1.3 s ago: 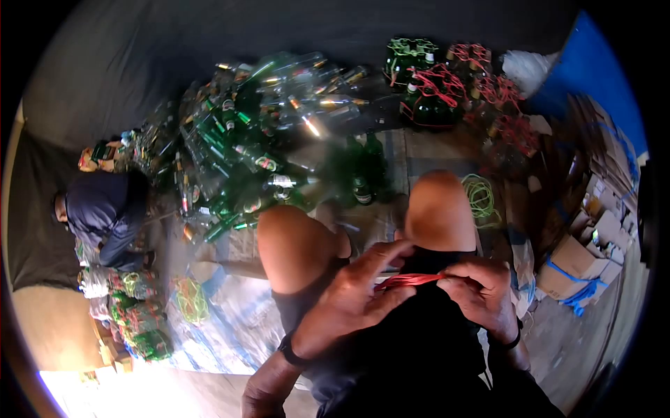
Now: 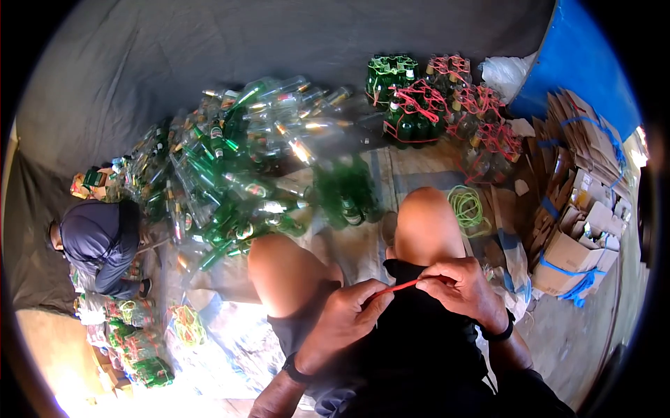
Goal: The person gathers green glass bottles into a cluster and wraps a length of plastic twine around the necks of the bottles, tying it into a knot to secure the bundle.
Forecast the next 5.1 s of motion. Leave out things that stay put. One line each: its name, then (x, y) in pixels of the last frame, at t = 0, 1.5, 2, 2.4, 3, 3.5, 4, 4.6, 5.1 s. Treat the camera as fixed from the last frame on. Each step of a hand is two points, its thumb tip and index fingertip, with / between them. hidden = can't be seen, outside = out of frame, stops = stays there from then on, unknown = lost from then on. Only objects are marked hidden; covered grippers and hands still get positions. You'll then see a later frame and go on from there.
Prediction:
red plastic twine: (403, 285) (393, 275) (402, 268) (412, 263) (411, 233) (383, 201) (360, 166) (345, 154) (334, 147)
light green plastic twine: (465, 208) (465, 208) (465, 208) (465, 208) (468, 212) (463, 205) (462, 214) (458, 213) (443, 215)
left hand: (390, 296)/(386, 291) (350, 274)/(352, 274) (346, 270)/(349, 266) (352, 255)/(345, 258) (331, 228)/(331, 233) (309, 194)/(312, 195) (292, 162)/(296, 165) (295, 152)/(297, 157) (290, 150)/(291, 153)
right hand: (421, 283)/(424, 277) (439, 279)/(442, 274) (456, 270)/(462, 271) (467, 269)/(470, 269) (485, 243)/(487, 246) (468, 217)/(471, 217) (444, 177)/(450, 181) (417, 157)/(424, 164) (388, 142)/(393, 144)

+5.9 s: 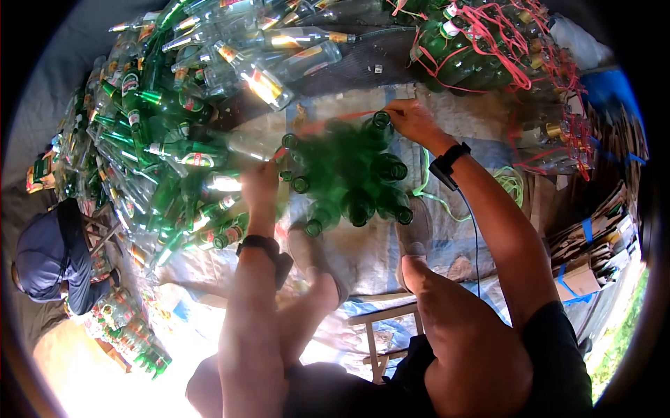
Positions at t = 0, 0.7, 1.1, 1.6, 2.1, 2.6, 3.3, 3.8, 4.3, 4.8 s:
red plastic twine: (319, 125) (299, 174) (300, 215) (302, 263) (329, 235) (349, 231) (366, 226) (369, 224) (415, 218) (416, 215)
light green plastic twine: (424, 183) (430, 190) (473, 212) (457, 212) (456, 209) (410, 210) (409, 233) (423, 267) (424, 261) (427, 257)
left hand: (270, 156)/(271, 163) (297, 202)/(298, 207) (316, 217)/(315, 216) (322, 224)/(325, 228) (309, 274)/(314, 278) (355, 244)/(356, 249) (405, 226)/(410, 226) (406, 217)/(414, 217) (406, 215)/(406, 219) (405, 212)/(400, 213)
right hand: (383, 112)/(384, 113) (391, 129)/(390, 132) (411, 174)/(410, 175) (401, 205)/(406, 196) (394, 212)/(406, 205) (410, 223)/(414, 218) (410, 250)/(407, 250) (421, 231)/(419, 218) (424, 220)/(420, 220) (431, 214)/(430, 219)

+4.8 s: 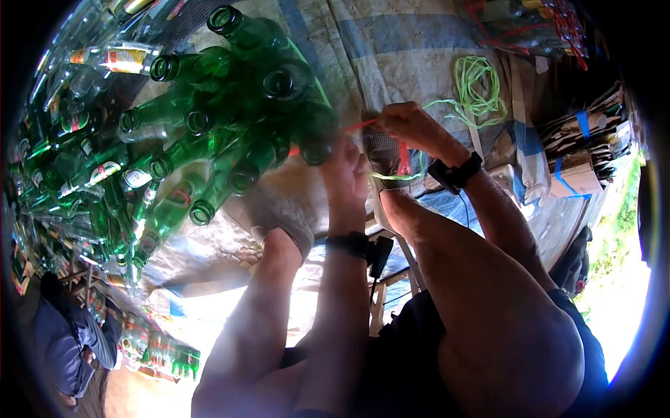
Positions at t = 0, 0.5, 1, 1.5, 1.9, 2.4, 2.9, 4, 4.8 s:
red plastic twine: (361, 125) (360, 122) (365, 102) (320, 82) (316, 77) (342, 103) (348, 94) (346, 56) (327, 49)
light green plastic twine: (389, 177) (387, 185) (384, 182) (383, 174) (383, 177) (385, 178) (382, 184) (370, 183) (370, 187)
left hand: (343, 127)/(337, 130) (349, 125)/(343, 121) (344, 121)/(339, 125) (341, 119)/(341, 125) (340, 120)/(340, 122) (343, 119)/(346, 125) (341, 119)/(341, 125) (334, 127)/(333, 131) (330, 133)/(312, 142)
right hand: (382, 119)/(383, 124) (384, 112)/(383, 126) (363, 110)/(351, 102) (352, 119)/(337, 116) (354, 120)/(339, 115) (359, 124)/(359, 117) (365, 100)/(372, 101) (346, 69)/(339, 68) (329, 67)/(321, 68)

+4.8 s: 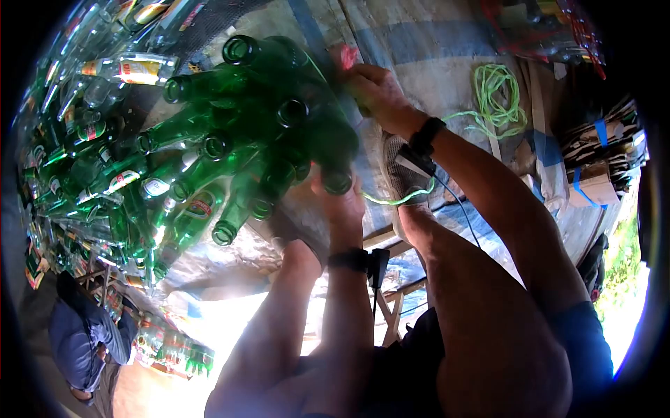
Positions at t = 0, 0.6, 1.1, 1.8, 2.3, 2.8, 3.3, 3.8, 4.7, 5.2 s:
red plastic twine: (345, 61) (379, 125) (391, 79) (414, 108) (421, 120) (422, 145) (385, 160) (376, 168) (374, 160) (364, 157)
left hand: (350, 147)/(332, 156) (350, 145)/(333, 166) (353, 157)/(333, 154) (344, 161)/(330, 152) (352, 148)/(337, 152) (353, 146)/(352, 153) (362, 147)/(360, 156) (360, 149)/(357, 161) (343, 150)/(350, 151) (344, 152)/(352, 148)
right hand: (348, 79)/(339, 80) (384, 98)/(376, 89) (376, 111)/(359, 98) (361, 132)/(367, 130) (362, 138)/(362, 137) (358, 151)/(360, 152) (378, 169)/(379, 167) (358, 150)/(360, 148) (355, 149)/(351, 150) (354, 148)/(355, 151)

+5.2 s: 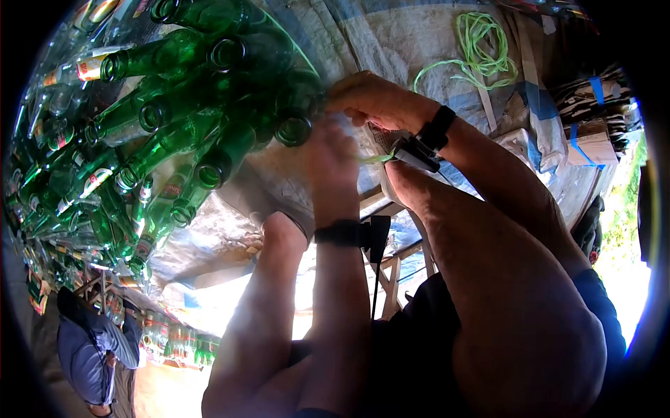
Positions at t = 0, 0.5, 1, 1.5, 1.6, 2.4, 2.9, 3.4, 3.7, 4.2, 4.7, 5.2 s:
red plastic twine: (340, 113) (368, 119) (369, 115) (360, 112) (361, 112) (360, 112) (357, 110) (350, 109) (355, 110) (355, 114) (353, 113) (316, 129)
light green plastic twine: (372, 160) (390, 156) (388, 159) (384, 161) (384, 160) (383, 152) (381, 149) (383, 144) (382, 143) (379, 144) (378, 150) (377, 160)
left hand: (318, 110)/(326, 105) (326, 109)/(334, 110) (331, 112)/(321, 108) (332, 111)/(322, 106) (333, 109)/(324, 103) (331, 96)/(325, 102) (330, 97)/(324, 99) (333, 94)/(324, 97) (337, 97)/(326, 97) (334, 95)/(318, 93) (333, 97)/(323, 98) (325, 107)/(321, 119)
right hand: (326, 103)/(328, 107) (331, 101)/(331, 111) (329, 102)/(331, 108) (330, 102)/(333, 108) (329, 100)/(334, 108) (331, 98)/(339, 104) (335, 98)/(335, 103) (332, 99)/(336, 97) (331, 91)/(329, 94) (330, 92)/(329, 98) (327, 94)/(326, 104) (324, 77)/(326, 91)

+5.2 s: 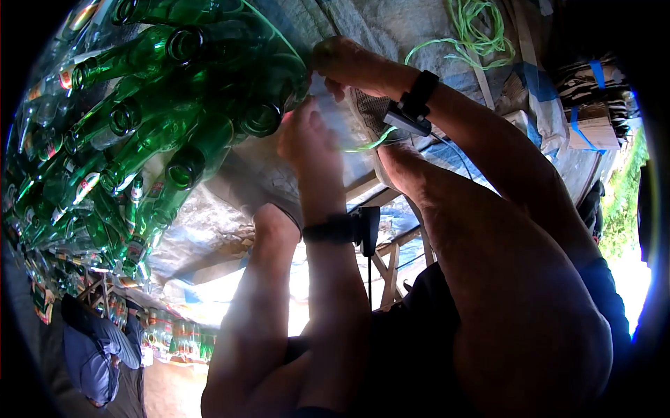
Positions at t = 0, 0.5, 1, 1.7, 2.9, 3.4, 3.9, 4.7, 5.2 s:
red plastic twine: (290, 115) (289, 116) (287, 119) (289, 120) (331, 100) (304, 148) stops
light green plastic twine: (368, 145) (369, 145) (369, 145) (374, 151) (410, 67) (365, 82) (407, 148) (381, 148) (381, 148)
left hand: (310, 92)/(307, 105) (312, 100)/(315, 101) (313, 99)/(312, 105) (328, 104)/(330, 103) (336, 93)/(329, 85) (362, 140)/(357, 129) (365, 164)/(368, 163) (225, 188)/(160, 175) (205, 130)/(169, 126)
right hand: (308, 61)/(312, 75) (311, 57)/(309, 70) (309, 55)/(307, 68) (320, 93)/(324, 95) (340, 98)/(340, 91) (388, 90)/(387, 79) (470, 202)/(469, 176) unknown

